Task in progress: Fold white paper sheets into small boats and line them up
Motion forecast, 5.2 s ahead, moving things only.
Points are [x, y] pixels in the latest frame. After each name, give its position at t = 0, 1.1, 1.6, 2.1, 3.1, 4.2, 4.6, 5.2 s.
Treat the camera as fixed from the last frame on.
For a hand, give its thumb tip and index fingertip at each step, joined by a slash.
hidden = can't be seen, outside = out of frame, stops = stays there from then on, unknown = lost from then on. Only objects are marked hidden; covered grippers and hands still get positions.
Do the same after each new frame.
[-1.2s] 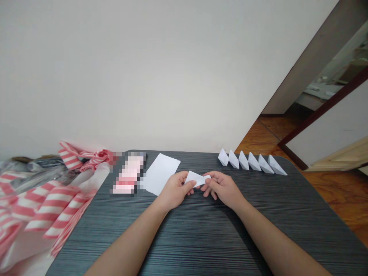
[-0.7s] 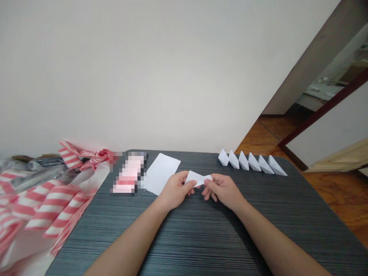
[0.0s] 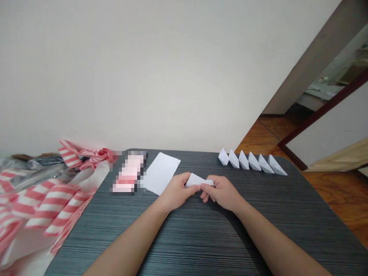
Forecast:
folded white paper triangle: [198, 180] [199, 174] [200, 173] [197, 176] [194, 178] [193, 180] [192, 177] [190, 176]
left hand: [199, 187]/[198, 187] [195, 178]/[195, 179] [194, 177]/[194, 178] [194, 178]/[195, 177] [194, 179]/[193, 179] [197, 186]/[197, 187] [195, 181]/[194, 187] [194, 178]/[193, 185]
right hand: [202, 185]/[204, 192] [206, 177]/[209, 184] [207, 178]/[209, 184] [206, 177]/[207, 185] [206, 182]/[204, 181] [205, 182]/[205, 186] [207, 180]/[206, 175] [208, 181]/[200, 176]

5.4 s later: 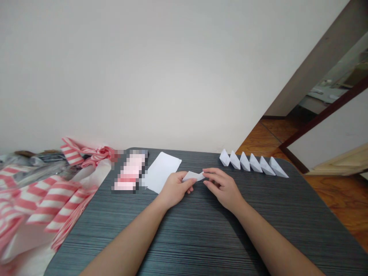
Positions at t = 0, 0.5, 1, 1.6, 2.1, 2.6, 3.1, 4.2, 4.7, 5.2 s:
folded white paper triangle: [193, 176] [194, 178] [194, 178] [194, 181] [194, 181] [192, 190] [190, 190] [192, 189] [191, 186] [209, 206]
left hand: [196, 179]/[195, 185] [196, 180]/[198, 184] [197, 180]/[199, 185] [198, 181]/[199, 181] [198, 182]/[198, 178] [198, 183]/[199, 185] [197, 180]/[197, 183] [198, 185]/[200, 188] [187, 167]/[195, 173] [202, 188]/[203, 189]
right hand: [207, 182]/[201, 176] [207, 181]/[204, 183] [208, 179]/[208, 185] [207, 181]/[203, 176] [207, 181]/[207, 189] [206, 184]/[207, 192] [206, 184]/[201, 186] [204, 187]/[204, 196] [207, 182]/[208, 190] [202, 187]/[203, 194]

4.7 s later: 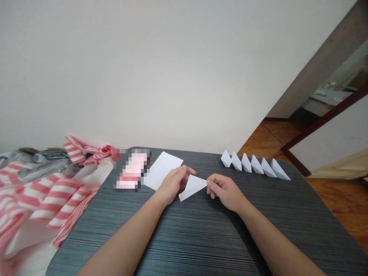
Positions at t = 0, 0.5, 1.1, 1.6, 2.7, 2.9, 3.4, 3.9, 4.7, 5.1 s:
folded white paper triangle: [193, 186] [210, 207] [204, 175] [202, 175] [201, 175] [199, 176] [197, 182] [195, 177] [198, 179] [198, 180]
left hand: [188, 167]/[197, 174] [204, 189]/[205, 189] [195, 179]/[195, 182] [193, 175]/[196, 177] [192, 176]/[196, 175] [197, 180]/[199, 175] [201, 186]/[206, 185] [197, 179]/[195, 186] [200, 181]/[205, 184] [201, 181]/[206, 184]
right hand: [208, 183]/[209, 191] [203, 187]/[204, 195] [223, 169]/[214, 167] [211, 177]/[212, 176] [213, 177]/[213, 182] [211, 178]/[211, 183] [209, 182]/[207, 185] [211, 182]/[207, 180] [209, 182]/[207, 184] [209, 181]/[208, 185]

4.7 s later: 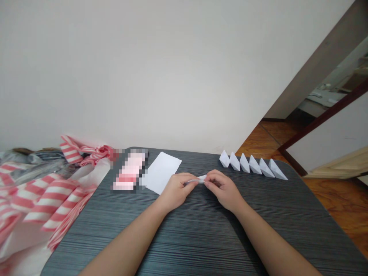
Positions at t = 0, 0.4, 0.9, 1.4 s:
left hand: [198, 181]/[204, 184] [199, 182]/[204, 184] [199, 181]/[205, 185] [199, 182]/[202, 177]

